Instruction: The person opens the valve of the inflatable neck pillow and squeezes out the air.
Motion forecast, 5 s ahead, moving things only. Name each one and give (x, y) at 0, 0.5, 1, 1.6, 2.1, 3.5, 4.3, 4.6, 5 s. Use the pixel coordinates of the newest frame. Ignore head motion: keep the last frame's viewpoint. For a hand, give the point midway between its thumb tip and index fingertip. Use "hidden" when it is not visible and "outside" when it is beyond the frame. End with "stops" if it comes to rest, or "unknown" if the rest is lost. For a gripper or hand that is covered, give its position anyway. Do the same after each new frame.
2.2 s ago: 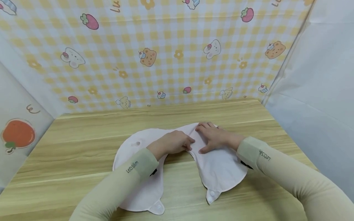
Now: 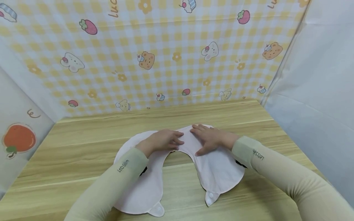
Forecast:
pale pink inflatable neck pillow: (180, 142) (178, 143) (178, 143) (178, 143) (178, 142) (175, 143) stops
left hand: (179, 147) (179, 147) (178, 147) (170, 147) (169, 148) (161, 150) (161, 150) (160, 150) (153, 151)
right hand: (191, 142) (186, 141) (184, 142) (184, 142) (189, 138) (177, 143) (169, 145) stops

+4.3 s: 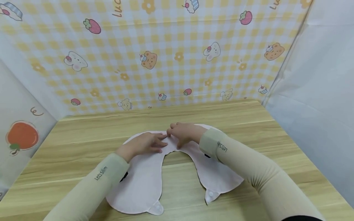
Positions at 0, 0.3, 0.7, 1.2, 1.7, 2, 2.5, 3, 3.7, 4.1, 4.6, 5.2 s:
left hand: (162, 149) (161, 149) (155, 150) (149, 151) (144, 151) (144, 152) (144, 152) (138, 152) (133, 155) (128, 158) (120, 157) (144, 142)
right hand: (171, 144) (171, 144) (171, 144) (170, 144) (168, 145) (156, 144) (150, 147) (151, 148) (152, 148) (152, 148) (151, 144) (150, 142)

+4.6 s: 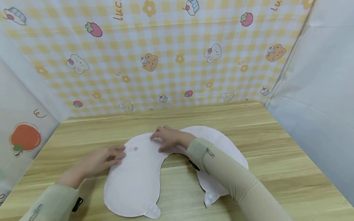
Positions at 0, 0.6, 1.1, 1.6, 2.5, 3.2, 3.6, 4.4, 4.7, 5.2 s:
left hand: (121, 158) (145, 143) (135, 149) (119, 155) (143, 173) (148, 178) (145, 180) (136, 183) (134, 183) (125, 179)
right hand: (152, 146) (151, 144) (150, 144) (150, 144) (152, 162) (153, 166) stops

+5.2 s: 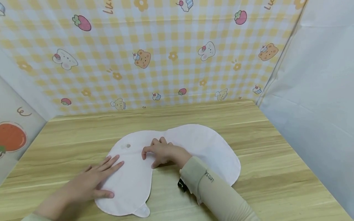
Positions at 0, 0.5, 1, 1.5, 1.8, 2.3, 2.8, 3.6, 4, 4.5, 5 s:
left hand: (116, 180) (104, 177) (112, 192) (116, 201) (116, 198) (118, 187) (119, 185) (124, 164) (123, 163) (118, 154) (141, 148)
right hand: (146, 166) (145, 166) (134, 185) (136, 196) (137, 183) (139, 165) (135, 157) (132, 152) (132, 149) (167, 124) (201, 146)

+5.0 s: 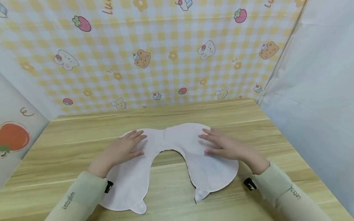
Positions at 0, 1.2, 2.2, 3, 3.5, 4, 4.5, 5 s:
left hand: (141, 147) (134, 146) (130, 146) (137, 165) (112, 165) (133, 154) (116, 167) (124, 192)
right hand: (201, 145) (194, 147) (191, 137) (190, 140) (206, 138) (194, 154) (214, 154) (203, 168)

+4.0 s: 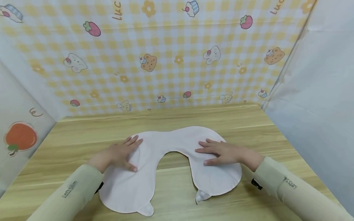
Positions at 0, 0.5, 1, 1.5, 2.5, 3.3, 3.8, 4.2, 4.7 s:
pale pink inflatable neck pillow: (172, 141) (173, 143) (173, 142) (173, 139) (173, 133) (173, 126) (173, 120) stops
left hand: (138, 156) (121, 168) (129, 193) (131, 188) (131, 175) (135, 163) (137, 154) (138, 152) (139, 158)
right hand: (199, 157) (218, 158) (207, 172) (208, 174) (207, 160) (204, 149) (203, 141) (202, 145) (201, 144)

